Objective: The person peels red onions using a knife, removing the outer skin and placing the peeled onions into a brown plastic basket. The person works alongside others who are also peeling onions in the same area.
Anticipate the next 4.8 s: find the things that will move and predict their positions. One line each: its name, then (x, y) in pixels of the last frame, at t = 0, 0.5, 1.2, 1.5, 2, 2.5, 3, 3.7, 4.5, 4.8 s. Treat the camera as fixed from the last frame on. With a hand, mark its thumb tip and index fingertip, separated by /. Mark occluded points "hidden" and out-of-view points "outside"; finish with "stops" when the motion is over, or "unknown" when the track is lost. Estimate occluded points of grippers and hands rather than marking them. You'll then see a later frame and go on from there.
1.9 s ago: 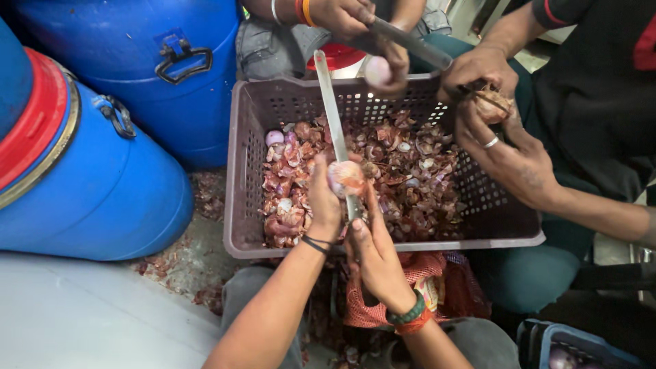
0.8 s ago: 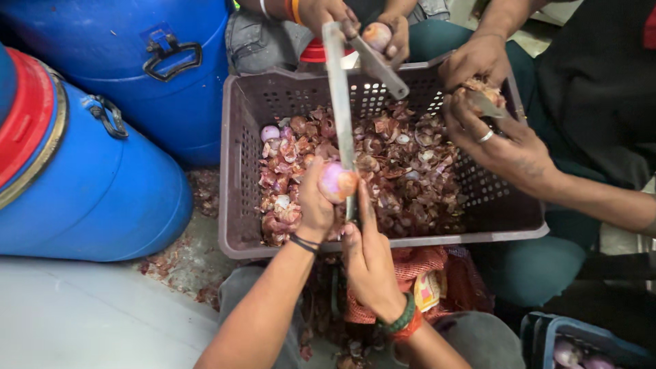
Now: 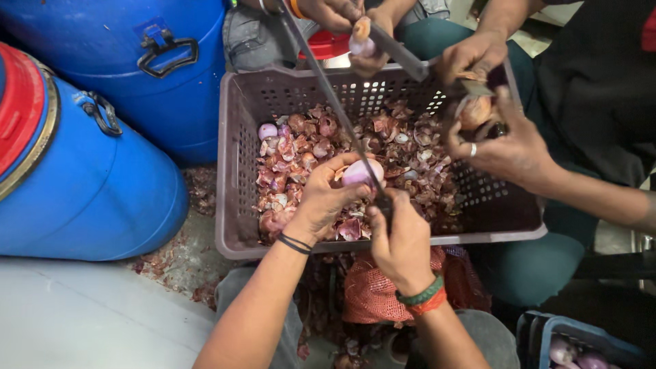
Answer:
long knife with black handle: (338, 111) (408, 98) (371, 112) (346, 117) (403, 107) (342, 119) (418, 102) (375, 113) (334, 144) (358, 137)
red onion: (362, 175) (362, 188) (358, 175) (367, 178) (366, 183) (360, 179) (367, 189) (376, 189) (429, 196) hidden
left hand: (368, 189)/(368, 157) (356, 196)/(368, 163) (355, 181)/(365, 155) (361, 178)/(373, 160) (371, 201)/(373, 160) (369, 201)/(364, 157) (360, 207)/(374, 165) (369, 206)/(373, 163) (432, 202)/(438, 167) (490, 268)/(505, 251)
right hand: (378, 205)/(384, 190) (400, 197)/(405, 190) (390, 199)/(394, 188) (385, 203)/(384, 194) (389, 201)/(397, 192) (388, 200)/(394, 203) (402, 195)/(410, 193) (400, 185)/(402, 186) (366, 206)/(378, 198) (382, 207)/(387, 201)

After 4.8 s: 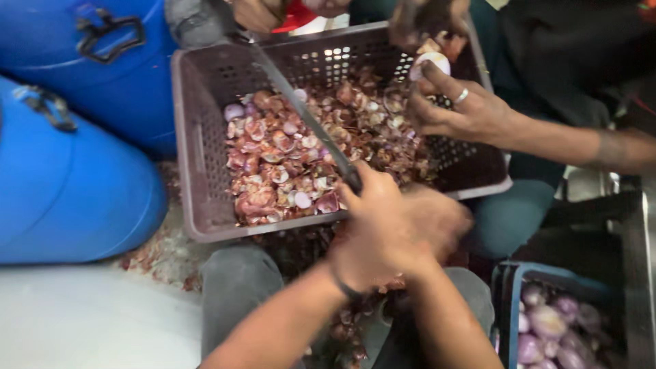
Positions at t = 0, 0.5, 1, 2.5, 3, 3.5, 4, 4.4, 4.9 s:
long knife with black handle: (308, 118) (305, 137) (295, 129) (291, 104) (281, 104) (281, 89) (299, 91) (303, 99) (315, 98)
red onion: hidden hidden hidden (297, 165) (305, 176) (291, 140) (321, 162) stops
left hand: (445, 236)/(460, 218) (301, 206)/(304, 194) (297, 195)/(300, 184) (274, 140)/(303, 146) (287, 147)/(310, 155) (286, 145)/(285, 120) (330, 178)/(321, 144) (326, 173)/(322, 139) (317, 176)/(327, 142)
right hand: (341, 188)/(347, 181) (342, 188)/(352, 170) (340, 187)/(347, 171) (317, 192)/(325, 145) (302, 199)/(316, 149) (335, 182)/(339, 158) (341, 182)/(344, 171) (340, 179)/(342, 167) (342, 177)/(352, 151)

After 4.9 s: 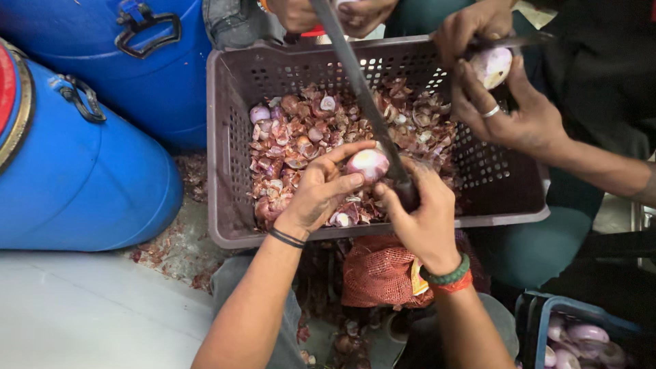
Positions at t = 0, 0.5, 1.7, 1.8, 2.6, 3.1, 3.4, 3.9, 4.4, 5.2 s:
long knife with black handle: (367, 103) (396, 91) (363, 105) (387, 94) (363, 95) (313, 112) (361, 103) (240, 188) (359, 108) (387, 98)
red onion: (367, 166) (365, 175) (344, 175) (347, 182) (345, 189) (343, 183) (335, 170) (349, 184) (353, 175) (364, 174)
left hand: (359, 181)/(370, 147) (368, 185)/(381, 153) (336, 151)/(344, 150) (335, 149)/(349, 153) (341, 158)/(355, 173) (331, 147)/(345, 142) (325, 148)/(343, 149) (333, 159)/(350, 164) (333, 151)/(355, 151) (358, 167)/(368, 157)
right hand: (385, 184)/(398, 158) (403, 179)/(413, 176) (388, 185)/(395, 189) (386, 187)/(399, 184) (369, 203)/(374, 191) (366, 217)/(366, 209) (373, 201)/(390, 195) (339, 206)/(363, 204) (383, 190)/(374, 195) (386, 184)/(392, 177)

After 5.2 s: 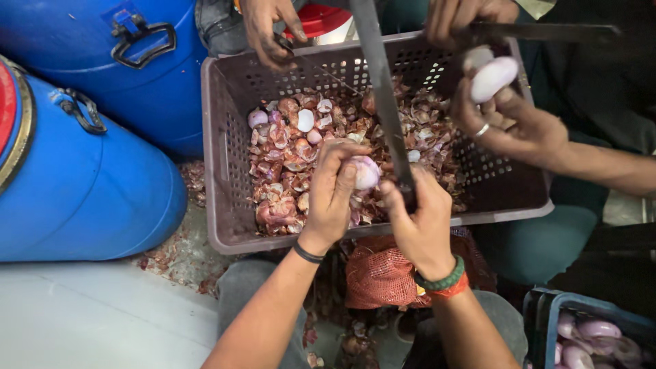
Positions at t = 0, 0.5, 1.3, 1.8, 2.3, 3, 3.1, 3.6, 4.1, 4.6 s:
long knife with black handle: (383, 94) (408, 80) (332, 104) (362, 96) (331, 103) (405, 81) (403, 82) (310, 109) (349, 97) (374, 91)
red onion: (362, 173) (354, 176) (351, 183) (347, 172) (354, 175) (360, 182) (349, 181) (345, 177) (358, 174) (334, 168)
left hand: (355, 166)/(366, 155) (350, 172)/(350, 159) (332, 149)/(350, 161) (325, 152)/(355, 160) (326, 150)/(362, 170) (351, 167)/(365, 160) (340, 161)/(347, 158) (321, 153)/(344, 159) (348, 157)/(358, 155) (320, 154)/(333, 149)
right hand: (385, 182)/(391, 174) (397, 180)/(406, 178) (345, 199)/(371, 174) (380, 183)/(391, 178) (371, 180)/(378, 183) (402, 167)/(410, 165) (404, 166)/(413, 160) (361, 189)/(365, 191) (366, 192)/(376, 186) (392, 175)/(406, 172)

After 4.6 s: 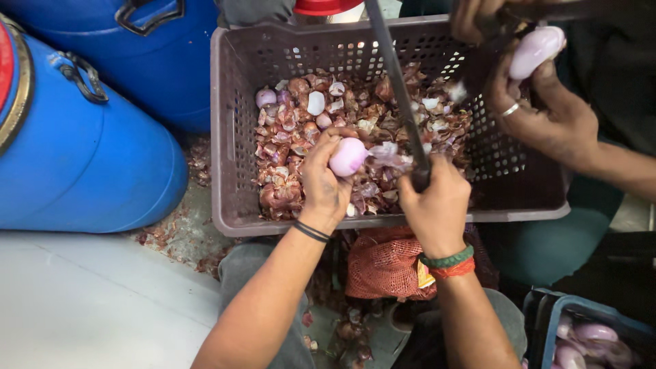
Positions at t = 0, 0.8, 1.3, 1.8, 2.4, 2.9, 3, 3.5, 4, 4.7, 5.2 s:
long knife with black handle: (396, 80) (373, 83) (337, 86) (368, 81) (370, 83) (371, 84) (364, 86) (395, 75) (364, 120) (377, 107) (376, 119)
red onion: (347, 157) (357, 168) (356, 163) (365, 170) (358, 175) (360, 177) (359, 177) (342, 162) (495, 199) hidden hidden
left hand: (334, 142)/(348, 138) (325, 138)/(344, 144) (330, 140)/(347, 149) (345, 142)/(358, 154) (333, 138)/(361, 152) (336, 137)/(362, 157) (338, 136)/(362, 157) (311, 131)/(345, 142) (523, 233)/(513, 174) (311, 160)/(308, 158) (302, 155)/(311, 144)
right hand: (408, 168)/(422, 166) (388, 172)/(395, 167) (379, 181)/(378, 183) (382, 180)/(393, 179) (357, 198)/(380, 184) (376, 193)/(386, 175) (375, 193)/(384, 178) (397, 189)/(403, 180) (397, 188)/(403, 153) (403, 185)/(419, 152) (400, 189)/(411, 159)

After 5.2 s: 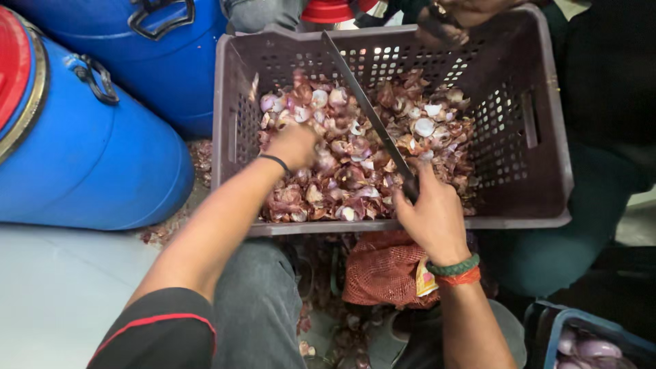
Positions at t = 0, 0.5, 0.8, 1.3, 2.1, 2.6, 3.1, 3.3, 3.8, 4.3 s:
long knife with black handle: (375, 121) (374, 103) (363, 94) (340, 89) (368, 92) (362, 92) (404, 71) (423, 72) (403, 79) (418, 80)
red onion: hidden (337, 121) (345, 151) (352, 158) (354, 159) (363, 153) (360, 143) (369, 149) (380, 165) (368, 141)
left hand: (307, 156)/(317, 147) (353, 121)/(348, 115) (329, 124)/(355, 132) (334, 129)/(354, 129) (340, 128)/(364, 136) (345, 135)/(368, 130) (355, 143)/(363, 118) (353, 137)/(366, 134) (365, 141)/(381, 150) (362, 148)/(366, 121)
right hand: (397, 189)/(409, 160) (392, 180)/(398, 139) (373, 179)/(380, 133) (352, 185)/(371, 140) (378, 175)/(389, 132) (365, 181)/(382, 134) (372, 181)/(402, 152) (396, 173)/(407, 161) (375, 181)/(399, 156) (401, 169)/(414, 160)

